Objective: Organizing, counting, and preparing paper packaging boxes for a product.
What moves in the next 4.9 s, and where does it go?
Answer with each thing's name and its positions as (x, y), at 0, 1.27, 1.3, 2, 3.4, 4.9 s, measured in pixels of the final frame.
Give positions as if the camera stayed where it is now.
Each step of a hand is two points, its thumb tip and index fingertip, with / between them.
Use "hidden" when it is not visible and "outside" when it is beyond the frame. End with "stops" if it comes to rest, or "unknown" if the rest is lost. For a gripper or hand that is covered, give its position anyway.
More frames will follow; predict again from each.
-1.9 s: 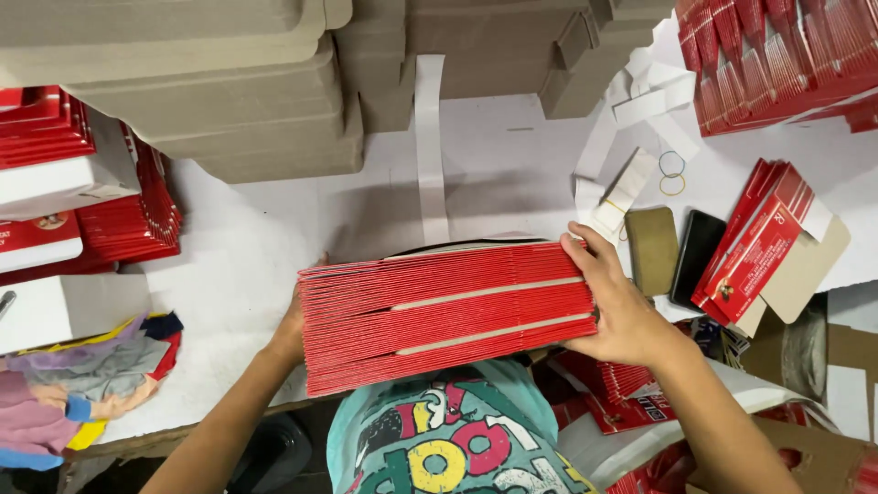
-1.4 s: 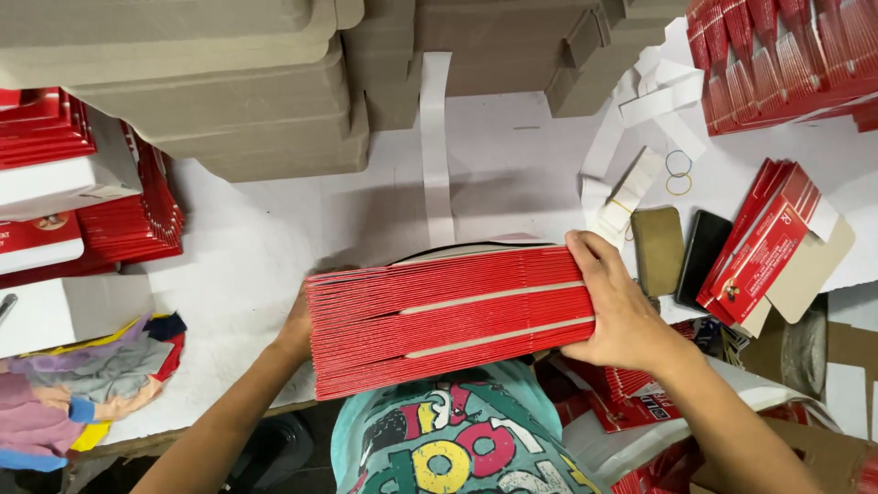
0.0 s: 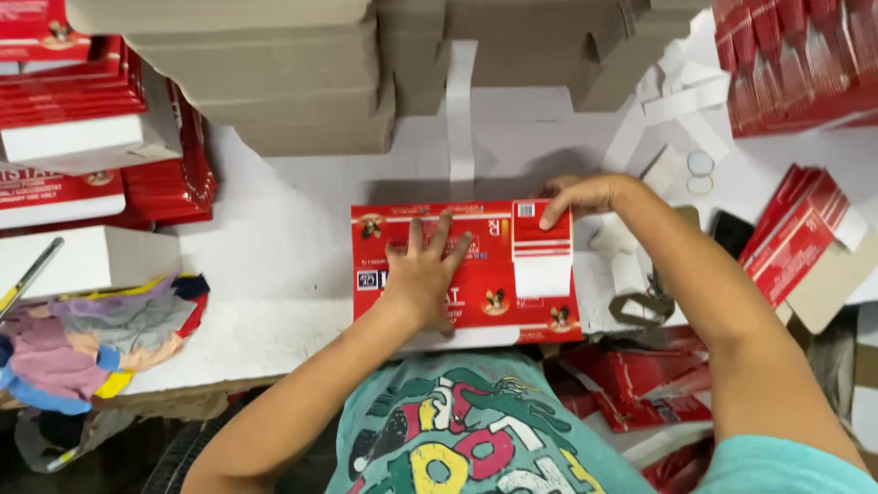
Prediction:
long white paper strip: (461, 137) (465, 370) (463, 372) (473, 315) (452, 146) (618, 214)
left hand: (445, 341)/(469, 234) (447, 333)/(470, 227) (447, 333)/(470, 227) (451, 330)/(472, 229) (473, 321)/(468, 229) (467, 306)/(464, 228)
right hand: (545, 227)/(534, 209) (490, 381)/(483, 368) (489, 382)/(481, 370) (480, 287)/(483, 279) (458, 165)/(471, 164) (629, 197)/(620, 194)

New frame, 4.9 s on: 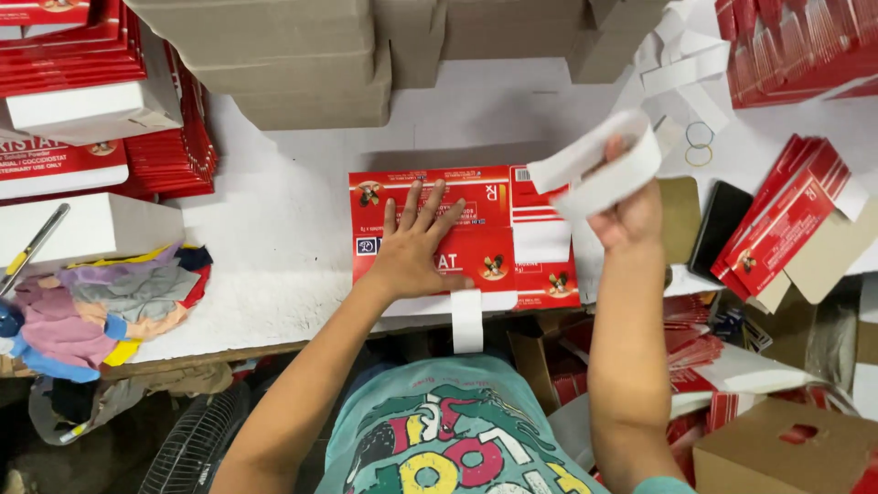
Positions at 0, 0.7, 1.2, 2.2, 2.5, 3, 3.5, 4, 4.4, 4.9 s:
stack of flat red Pyristat boxes: (464, 240) (469, 222) stops
long white paper strip: (610, 165) (476, 348) (479, 365) (447, 425) (398, 393) (433, 367) (468, 363) (501, 338) (519, 323) (563, 303)
left hand: (465, 274)/(458, 195) (468, 257)/(462, 195) (470, 255)/(463, 192) (382, 340)/(424, 361) (358, 359)/(433, 334) (414, 391)/(435, 352) (458, 363)/(461, 348) (496, 344)/(495, 341) (513, 323)/(516, 319) (551, 298)/(553, 292)
right hand: (622, 153)/(614, 150) (485, 351)/(490, 323) (487, 392)/(484, 381) (525, 368)/(512, 368) (416, 408)/(404, 394) (458, 376)/(446, 369) (483, 356)/(470, 349) (516, 343)/(505, 333) (627, 296)/(616, 286) (710, 249)/(715, 239)

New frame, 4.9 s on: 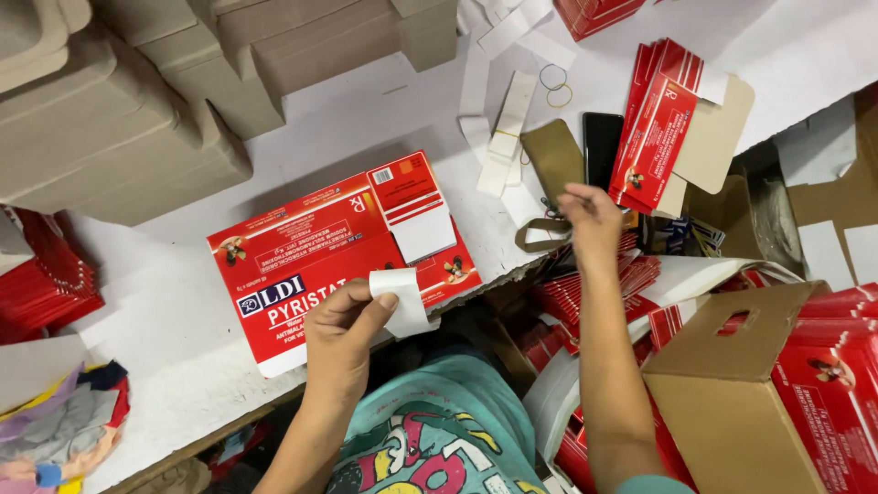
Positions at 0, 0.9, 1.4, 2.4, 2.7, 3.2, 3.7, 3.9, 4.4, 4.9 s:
long white paper strip: (402, 301) (380, 288) (381, 261) (333, 254) (278, 266) (350, 239) (351, 245) (349, 250) (350, 260) (349, 272)
banded bundle of white labels: (505, 134) (541, 120) (620, 149) (631, 156) (622, 168) (625, 168) (620, 155) (618, 158) (629, 152) (616, 139)
left hand: (387, 299)/(390, 293) (361, 294)/(359, 283) (352, 236)/(356, 236) (301, 223)/(300, 220) (243, 225)/(238, 227) (328, 204)/(320, 204) (326, 213)/(317, 216) (322, 217)/(314, 221) (318, 224)/(308, 225) (310, 250)/(316, 249)
right hand: (569, 197)/(571, 186) (544, 109)/(567, 101) (660, 151)/(672, 153) (638, 177)/(662, 159) (626, 175)/(637, 177) (614, 189)/(656, 145) (619, 178)/(652, 147) (624, 179)/(639, 152) (631, 160)/(657, 147) (611, 158)/(638, 133)

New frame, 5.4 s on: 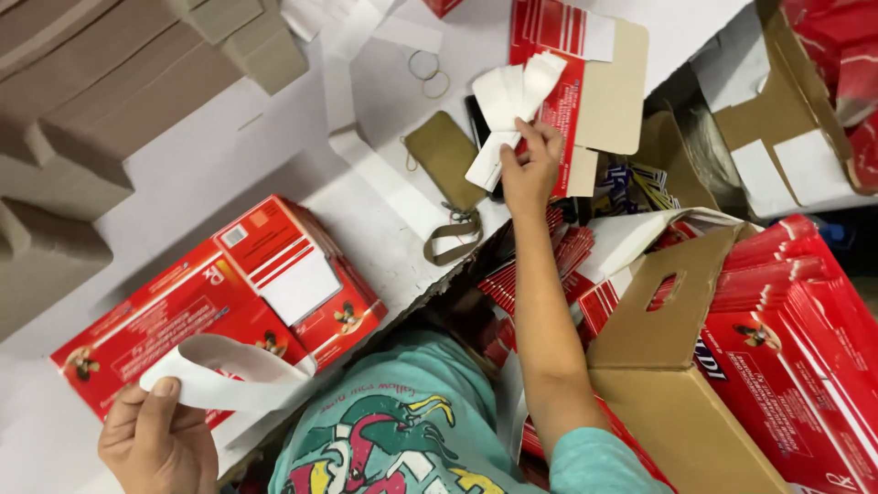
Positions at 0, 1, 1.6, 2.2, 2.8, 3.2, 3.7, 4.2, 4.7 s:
long white paper strip: (222, 377) (197, 404) (196, 403) (193, 402) (197, 401) (198, 398) (202, 394) (203, 395) (202, 388)
banded bundle of white labels: (508, 123) (498, 124) (500, 117) (503, 124) (498, 126) (492, 126) (460, 141) (450, 142) (404, 173)
left hand: (167, 388)/(169, 380) (146, 414)/(153, 403) (148, 407)/(152, 393) (141, 405)/(142, 390) (146, 405)/(146, 390) (150, 402)/(152, 389) (155, 400)/(157, 389) (158, 391)/(161, 381) (167, 371)/(171, 364)
right hand: (505, 147)/(519, 118) (479, 156)/(504, 133) (511, 129)/(527, 122) (514, 129)/(536, 110) (477, 158)/(492, 143) (478, 155)/(489, 145) (469, 142)/(477, 136) (453, 155)/(478, 145) (394, 273)/(414, 227)

